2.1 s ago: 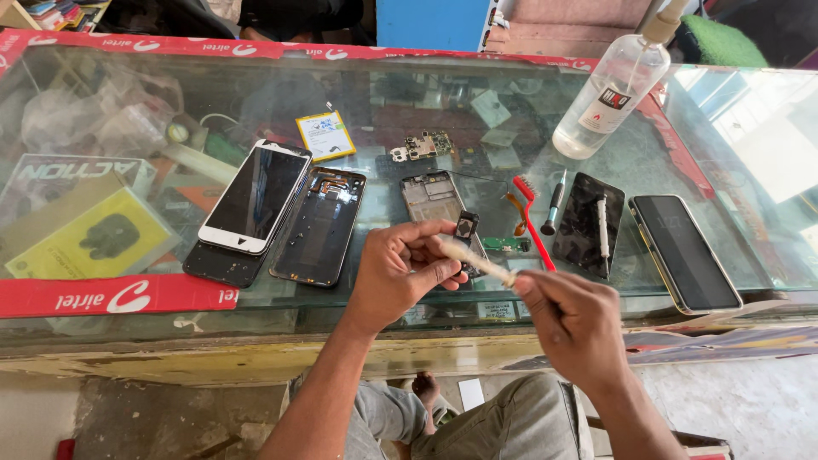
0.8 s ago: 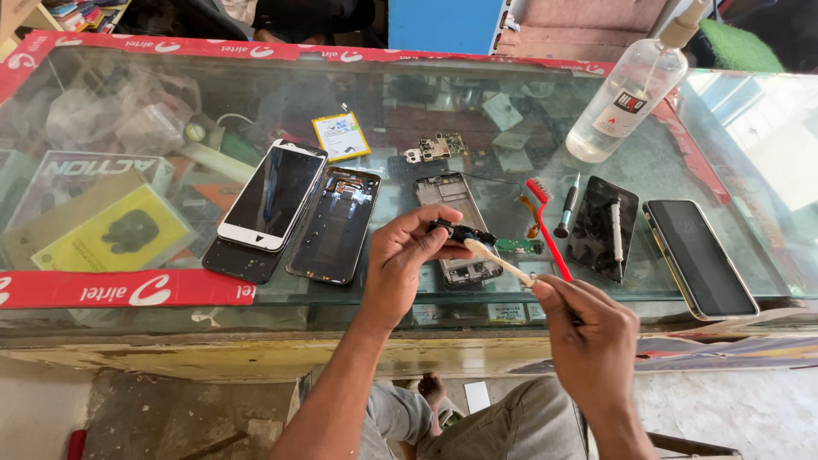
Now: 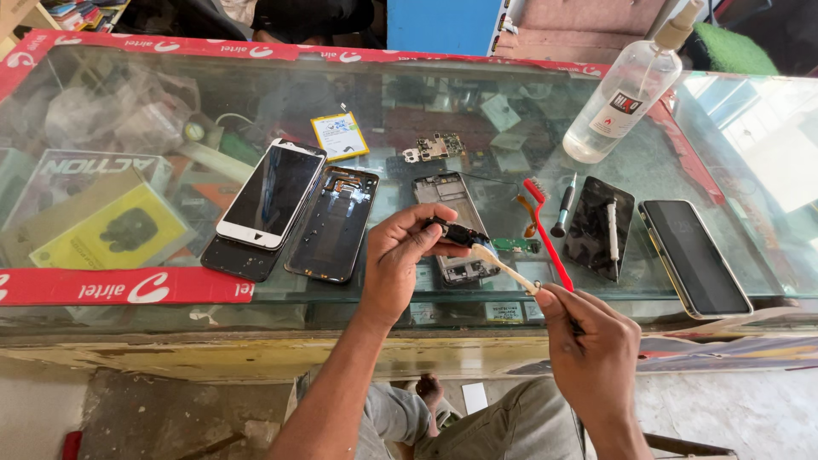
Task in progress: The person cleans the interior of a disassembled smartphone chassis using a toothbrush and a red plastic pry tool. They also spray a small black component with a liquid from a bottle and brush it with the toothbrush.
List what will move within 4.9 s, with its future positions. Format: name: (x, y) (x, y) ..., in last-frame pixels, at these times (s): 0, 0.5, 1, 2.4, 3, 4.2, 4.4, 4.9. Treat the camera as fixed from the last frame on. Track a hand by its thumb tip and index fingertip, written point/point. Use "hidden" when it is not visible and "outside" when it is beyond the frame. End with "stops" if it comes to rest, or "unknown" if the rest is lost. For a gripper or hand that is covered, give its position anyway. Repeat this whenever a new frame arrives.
small black phone speaker module: (456, 234) (454, 226) (486, 226) (483, 228) (468, 230) stops
cream toothbrush: (516, 276) (566, 279) (531, 265) (499, 262) (518, 253) (529, 257) (501, 263) (497, 269)
left hand: (433, 223)/(452, 215) (433, 222)/(439, 206) (467, 248)/(468, 223) (455, 242)/(429, 207) (452, 233)/(457, 222) (457, 243)/(446, 219) stops
right hand: (533, 281)/(539, 274) (596, 299)/(588, 288) (553, 291)/(530, 285) (518, 282)/(518, 270) (538, 281)/(535, 272) (536, 288)/(521, 279) (517, 289)/(509, 280) (517, 294)/(505, 285)

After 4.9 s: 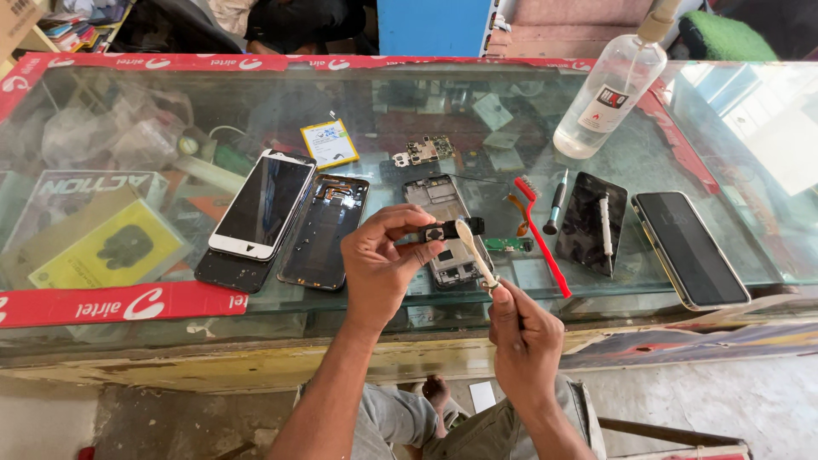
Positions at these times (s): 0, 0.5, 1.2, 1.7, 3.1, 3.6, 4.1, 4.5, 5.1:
small black phone speaker module: (450, 230) (454, 230) (446, 231) (436, 235) (446, 252) (442, 249) (439, 251) (427, 242) (429, 247)
cream toothbrush: (483, 268) (471, 269) (488, 270) (481, 280) (472, 265) (475, 288) (464, 289) (478, 310) (463, 281)
left hand: (439, 246)/(426, 222) (441, 247)/(430, 224) (431, 240)/(415, 216) (419, 234)/(408, 202) (435, 244)/(435, 223) (430, 239)/(428, 220) (431, 243)/(431, 222) (418, 232)/(418, 213) (420, 233)/(420, 214)
right hand: (503, 293)/(492, 284) (488, 294)/(482, 282) (507, 297)/(505, 283) (503, 304)/(500, 292) (492, 294)/(495, 286) (493, 300)/(498, 291) (482, 306)/(485, 297) (499, 330)/(487, 319) (488, 302)/(462, 303)

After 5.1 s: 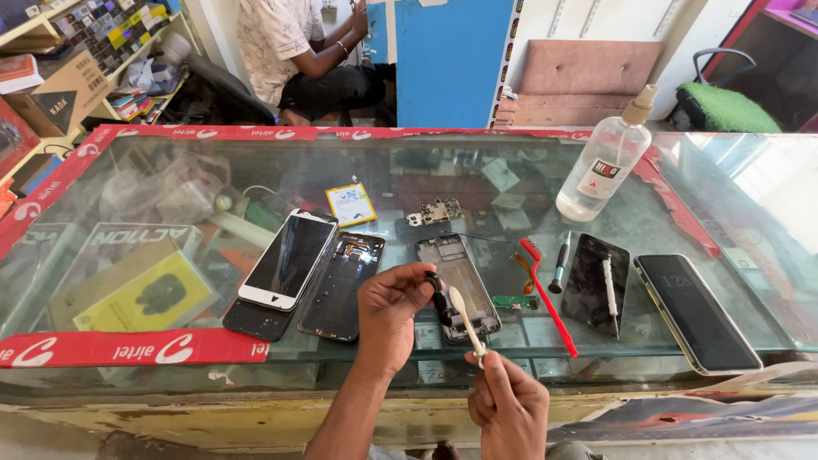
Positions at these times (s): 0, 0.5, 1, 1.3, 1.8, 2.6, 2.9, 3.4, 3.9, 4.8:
small black phone speaker module: (438, 299) (440, 304) (444, 305) (441, 302) (436, 291) (455, 281) (465, 282) (463, 290) (464, 291) (453, 285)
cream toothbrush: (472, 333) (467, 331) (466, 332) (472, 357) (469, 368) (476, 320) (490, 314) (467, 327) (472, 323) (500, 320)
left hand: (431, 286)/(431, 269) (434, 289)/(434, 270) (437, 294)/(436, 273) (434, 290)/(434, 269) (424, 283)/(422, 264) (441, 299)/(431, 284) (446, 304)/(428, 288) (447, 303)/(427, 290) (448, 305)/(427, 294) (446, 301)/(431, 288)
right hand: (496, 356)/(470, 355) (490, 352)/(466, 354) (491, 358)/(465, 357) (492, 369)/(467, 368) (491, 388)/(471, 388) (493, 341)/(497, 329) (504, 338)/(508, 328) (491, 347)/(495, 335) (495, 344)/(497, 330) (523, 347)/(505, 331)

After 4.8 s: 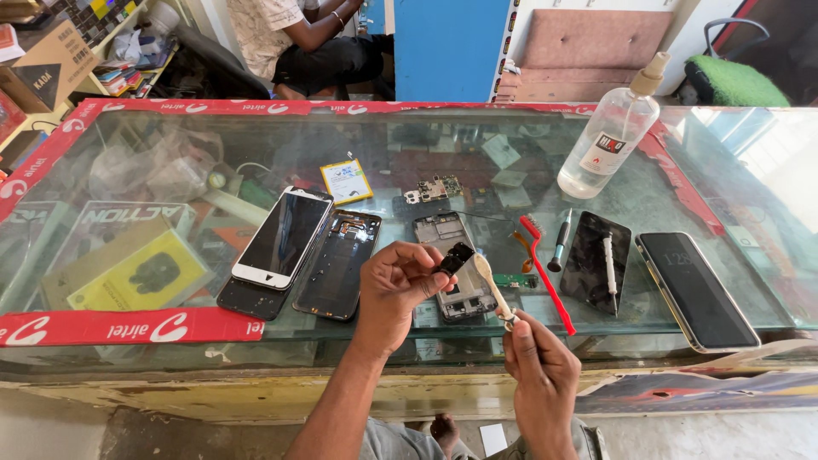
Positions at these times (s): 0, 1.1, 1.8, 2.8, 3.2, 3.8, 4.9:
cream toothbrush: (498, 299) (465, 285) (482, 324) (487, 331) (469, 286) (469, 301) (487, 309)
left hand: (444, 279)/(429, 267) (457, 285)/(455, 238) (452, 282)/(455, 251) (452, 285)/(458, 263) (452, 286)/(458, 254) (441, 269)/(437, 232) (437, 268)/(443, 233)
right hand: (522, 325)/(504, 310) (484, 314)/(481, 302) (496, 339)/(492, 330) (504, 351)/(507, 338) (489, 315)/(488, 304) (490, 328)/(477, 315) (506, 332)/(500, 320)

